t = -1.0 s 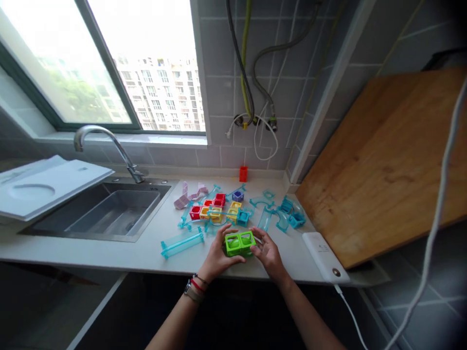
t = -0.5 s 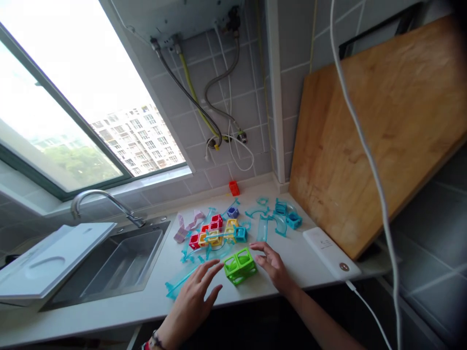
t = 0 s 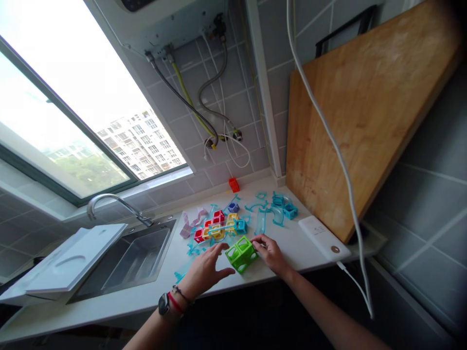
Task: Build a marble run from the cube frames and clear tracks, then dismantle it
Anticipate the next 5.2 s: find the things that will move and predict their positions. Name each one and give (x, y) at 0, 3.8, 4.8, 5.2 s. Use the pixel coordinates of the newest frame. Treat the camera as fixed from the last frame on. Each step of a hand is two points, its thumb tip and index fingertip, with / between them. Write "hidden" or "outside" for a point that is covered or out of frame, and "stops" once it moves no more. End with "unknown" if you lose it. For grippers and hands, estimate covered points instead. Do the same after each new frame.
green double cube frame: (240, 253) (251, 180) stops
left hand: (234, 270)/(231, 251) (216, 258)/(224, 257) (200, 233)/(206, 227) (205, 238)/(207, 230)
right hand: (254, 243)/(252, 244) (227, 243)/(218, 245) (236, 223)/(235, 225) (237, 223)/(236, 225)

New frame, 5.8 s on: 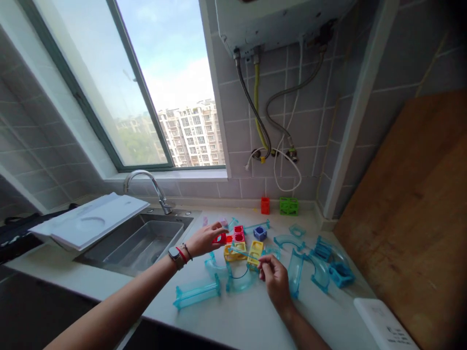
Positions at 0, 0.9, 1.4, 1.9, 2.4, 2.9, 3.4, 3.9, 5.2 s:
red cube frame: (220, 238) (206, 225) (231, 222) (238, 223) stops
left hand: (223, 244)/(229, 235) (207, 227)/(208, 215) (235, 225)/(235, 208) (241, 227)/(244, 210) (240, 230)/(244, 214) (237, 233)/(237, 219) (240, 231)/(236, 226) (239, 232)/(236, 226) (234, 232)/(236, 222)
right hand: (263, 262)/(259, 263) (258, 268)/(255, 269) (259, 267)/(256, 269) (257, 268)/(253, 269) (257, 268)/(253, 270) (256, 267)/(251, 269) stops

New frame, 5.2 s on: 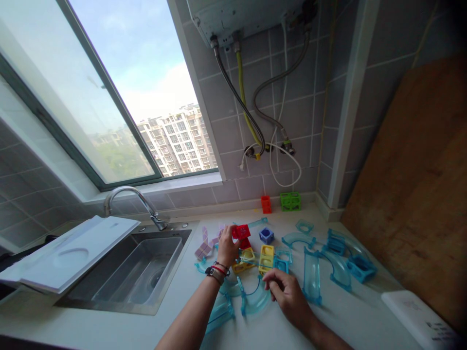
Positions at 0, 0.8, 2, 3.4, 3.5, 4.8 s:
red cube frame: (241, 231) (243, 233) hidden (317, 293) (319, 296) (327, 318)
red cube frame: (244, 242) (245, 242) hidden outside outside outside
left hand: (239, 240)/(239, 229) (237, 236)/(249, 226) unknown
right hand: (269, 282)/(264, 283) (268, 280)/(263, 283) (269, 281)/(264, 285) outside outside outside

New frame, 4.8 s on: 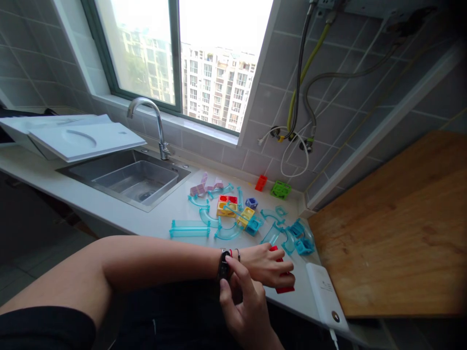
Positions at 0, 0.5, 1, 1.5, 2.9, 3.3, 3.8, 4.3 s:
red cube frame: (274, 250) (273, 251) (271, 251) (266, 251) (237, 187) stops
red cube frame: (285, 288) (285, 289) (282, 288) (276, 288) (233, 195) stops
left hand: (285, 280)/(286, 278) (285, 281)/(285, 278) (281, 277)/(282, 276) (277, 278)/(277, 275) (238, 196)/(234, 187) (238, 198)/(234, 186) (229, 218)/(230, 191) (224, 214)/(229, 200)
right hand: (226, 285)/(228, 260) (226, 286)/(227, 261) (228, 286)/(230, 259) (223, 286)/(223, 259) (249, 275)/(243, 272) (247, 275)/(242, 272) (256, 226)/(253, 224) (237, 198)/(241, 191)

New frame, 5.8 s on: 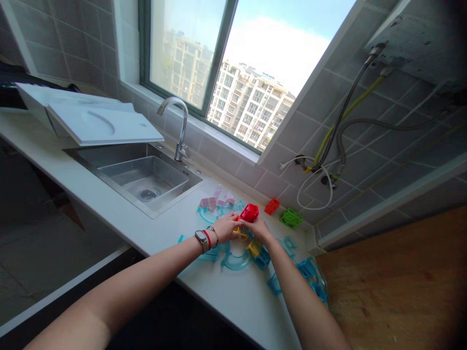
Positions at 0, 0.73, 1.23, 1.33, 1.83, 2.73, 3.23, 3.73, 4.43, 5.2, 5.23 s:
red cube frame: (251, 211) (251, 211) (251, 209) (252, 210) (284, 206) (261, 261) (263, 276) (265, 307) (272, 338) (270, 341) (270, 338)
red cube frame: (246, 218) (246, 218) (250, 219) (252, 220) (275, 214) (252, 280) (254, 298) (254, 308) (263, 314) stops
red cube frame: hidden hidden (251, 229) (253, 231) (266, 222) (242, 302) (244, 322) (246, 311) hidden hidden hidden
left hand: (240, 238)/(243, 230) (240, 238)/(245, 229) (239, 236)/(241, 230) (239, 236)/(240, 231) (238, 236)/(240, 231) (245, 291)/(239, 266) (244, 306)/(236, 280) (247, 324)/(251, 290) (252, 340)/(258, 298) (244, 339)/(254, 301) (245, 338)/(254, 300)
right hand: (240, 221)/(245, 218) (240, 223)/(244, 221) (247, 222)/(252, 218) (249, 222)/(254, 218) (277, 213)/(274, 211) (250, 287)/(250, 270) (252, 305)/(252, 284) (252, 330)/(262, 297) outside/(288, 314) outside/(288, 311) outside/(287, 310)

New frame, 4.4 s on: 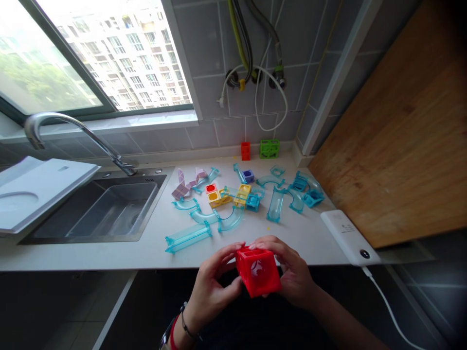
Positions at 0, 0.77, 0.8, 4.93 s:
red cube frame: (260, 273) (261, 274) (260, 271) (217, 150)
red cube frame: (244, 262) (243, 263) (243, 262) (219, 160)
left hand: (247, 283)/(242, 249) (243, 285)/(239, 253) (243, 284)/(239, 252) outside
right hand: (260, 296)/(259, 251) (256, 297)/(258, 249) (256, 299)/(258, 248) (252, 216)/(255, 197)

